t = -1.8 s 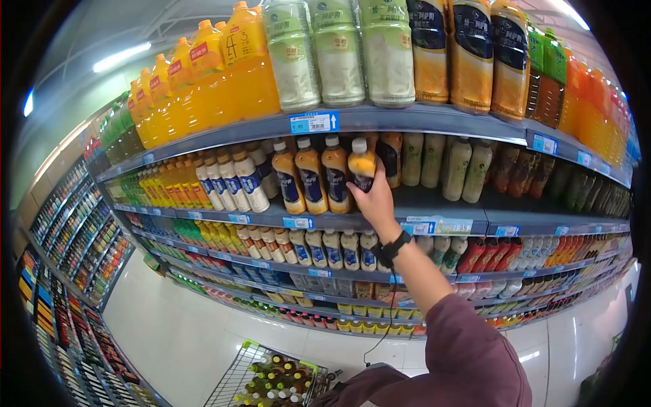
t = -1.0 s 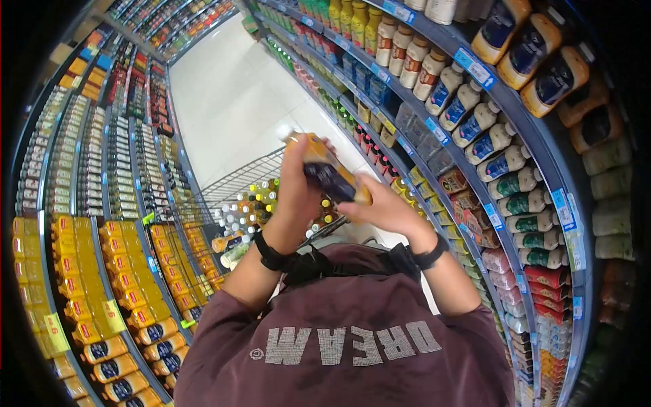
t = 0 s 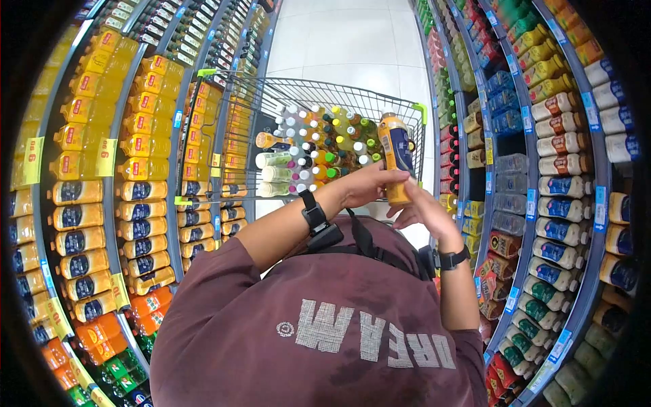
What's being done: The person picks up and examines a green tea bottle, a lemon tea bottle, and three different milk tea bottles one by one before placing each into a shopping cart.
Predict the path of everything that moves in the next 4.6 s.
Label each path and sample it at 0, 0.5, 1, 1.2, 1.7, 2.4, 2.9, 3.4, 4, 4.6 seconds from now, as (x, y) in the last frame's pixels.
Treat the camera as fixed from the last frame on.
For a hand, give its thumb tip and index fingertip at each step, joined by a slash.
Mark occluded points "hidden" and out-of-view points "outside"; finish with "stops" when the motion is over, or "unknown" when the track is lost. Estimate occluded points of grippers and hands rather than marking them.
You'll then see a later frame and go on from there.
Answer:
orange milk tea bottle with navy label: (398, 156) (268, 111) (275, 111) (279, 104) (289, 88) stops
orange milk tea bottle with navy label: (623, 273) (623, 273) (623, 273) (623, 273) (623, 273) hidden (475, 162) (468, 126) (461, 129) (318, 86)
left hand: (406, 173)/(408, 171) (262, 124)/(259, 111) (267, 115)/(272, 107) (276, 114)/(282, 106) (319, 131)/(327, 120) (368, 131)/(375, 121) (484, 130)/(491, 130) (461, 69)/(474, 90) (471, 104)/(475, 118) (321, 97)/(314, 102)
right hand: (410, 183)/(394, 190) (403, 226)/(407, 229) (385, 267)/(384, 273) (378, 264)/(375, 269) (473, 246)/(485, 249) unknown

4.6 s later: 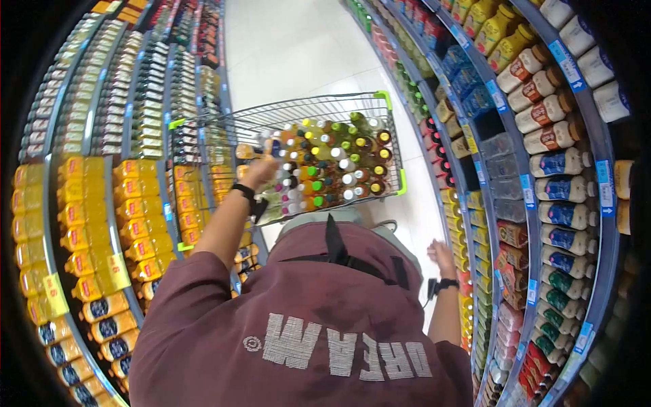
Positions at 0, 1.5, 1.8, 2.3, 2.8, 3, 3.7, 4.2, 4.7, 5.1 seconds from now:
orange milk tea bottle with navy label: (271, 153) (243, 126) stops
orange milk tea bottle with navy label: (626, 216) (626, 216) (626, 216) hidden hidden (457, 221) (314, 111) (266, 82) (248, 143) (249, 152)
wire shopping cart with green corners: (295, 163) (295, 163) (277, 133) (291, 130) (285, 132) stops
left hand: (278, 161)/(273, 168) (270, 155)/(271, 142) (281, 180)/(288, 170) (294, 184)/(296, 178) (347, 175)/(355, 162) (432, 224)/(487, 176) (312, 91)/(350, 82) (290, 99)/(312, 87) (246, 151)/(249, 146) (252, 156)/(247, 156)
right hand: (435, 240)/(430, 247) (486, 263)/(506, 262) (574, 212)/(598, 229) unknown

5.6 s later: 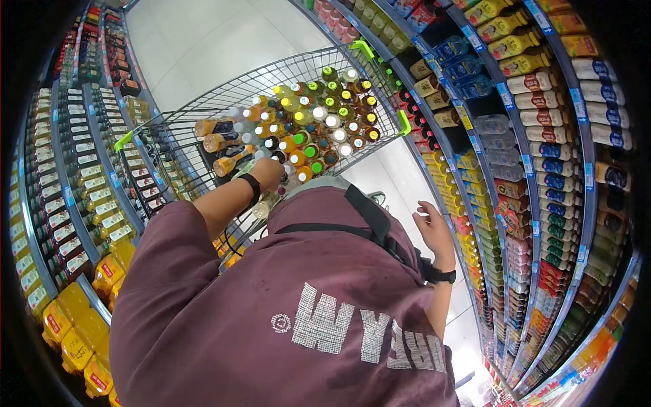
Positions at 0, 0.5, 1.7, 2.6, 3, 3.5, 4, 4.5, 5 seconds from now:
orange milk tea bottle with navy label: (612, 176) (612, 176) (612, 176) (608, 196) (500, 188) (445, 140) (387, 125) (297, 122) (269, 196)
left hand: (271, 185)/(271, 179) (276, 186)/(270, 180) (298, 193)/(288, 181) (466, 209)/(470, 196) (528, 194)/(516, 158) (460, 116)/(467, 115) (410, 141)/(414, 134) (303, 147)/(286, 133) (252, 168)/(250, 156)
right hand: (416, 216)/(421, 203) (417, 212)/(422, 201) (503, 201)/(510, 191) (606, 193)/(611, 187) (528, 189)/(501, 209) (492, 168)/(461, 163) (417, 146)/(397, 144) (408, 171)/(413, 168) (412, 254)/(411, 257)

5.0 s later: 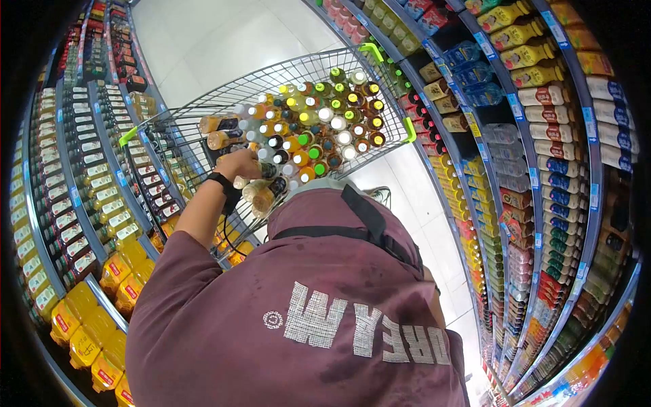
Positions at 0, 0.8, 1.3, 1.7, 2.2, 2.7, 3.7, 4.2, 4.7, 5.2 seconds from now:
white milk tea bottle with blue label: (617, 158) (617, 158) (624, 160) (623, 179) (542, 201) (544, 182) (288, 128) (250, 151) (252, 139) (256, 142)
wire shopping cart with green corners: (275, 132) (293, 120) (318, 115) (287, 128) stops
left hand: (258, 174)/(256, 161) (296, 159)/(294, 149) (373, 168)/(371, 160) (429, 180)/(426, 166) (580, 174)/(571, 163) (569, 160)/(560, 143) (302, 141)/(292, 136) (250, 150)/(243, 141) (258, 139)/(253, 127) (249, 155)/(245, 145)
right hand: (413, 261)/(412, 263) (482, 219)/(481, 217) (624, 170)/(631, 187) unknown

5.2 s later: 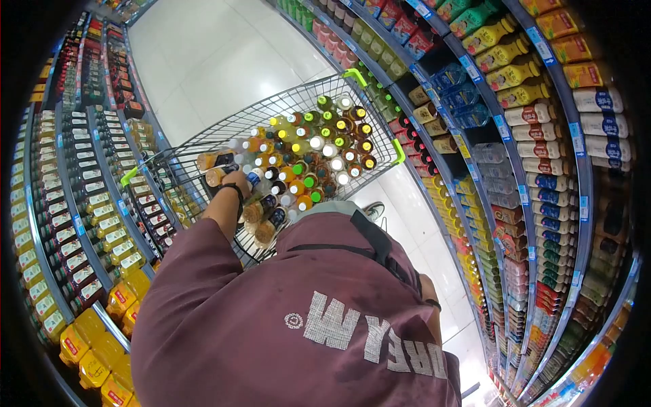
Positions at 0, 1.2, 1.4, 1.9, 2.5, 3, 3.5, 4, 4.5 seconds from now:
white milk tea bottle with blue label: (609, 149) (622, 162) (627, 194) (565, 201) (578, 222) (552, 208) (433, 154) (231, 162) (233, 141)
left hand: (246, 192)/(241, 181) (434, 175)/(436, 159) (478, 170)/(479, 156) (572, 187)/(559, 151) (586, 198)/(573, 176) (555, 179)/(540, 156) (428, 180)/(410, 156) (239, 167)/(229, 158) (232, 140)/(227, 133)
right hand: (414, 276)/(413, 275) (615, 159)/(621, 171) (619, 197)/(622, 189) (562, 212)/(547, 192) (562, 231)/(542, 223) (535, 224)/(516, 203) (437, 175)/(426, 175) (451, 231)/(446, 237) (450, 249)/(444, 252)

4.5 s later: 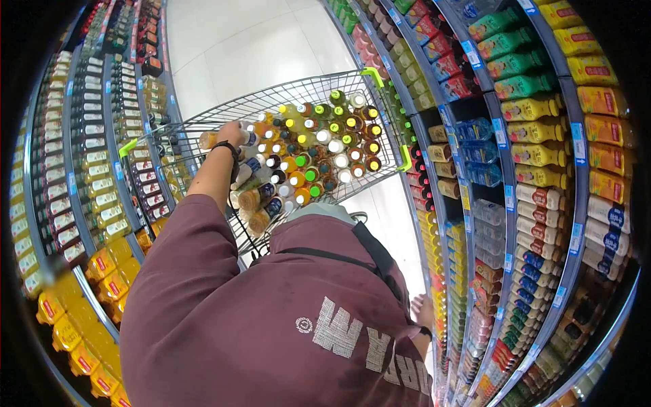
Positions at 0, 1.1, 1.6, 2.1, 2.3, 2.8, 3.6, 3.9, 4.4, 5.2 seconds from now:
white milk tea bottle with blue label: (605, 238) (605, 238) (611, 238) (587, 255) (541, 223) (513, 210) (520, 252) (417, 126) (280, 182) (280, 178)
left hand: (243, 137)/(240, 128) (278, 131)/(278, 114) (356, 166)/(363, 157) (455, 183)/(459, 165) (571, 235)/(552, 190) (549, 205)/(545, 164) (518, 306)/(521, 265) (417, 170)/(413, 149) (275, 193)/(272, 181) (280, 188)/(274, 181)
right hand: (426, 296)/(419, 295) (472, 281)/(474, 279) (607, 237)/(611, 252) (586, 270)/(595, 248) (555, 263)/(546, 210) (485, 260)/(515, 223) (514, 288)/(486, 265) (451, 258)/(454, 243) (418, 277)/(421, 275) (412, 267)/(414, 265)

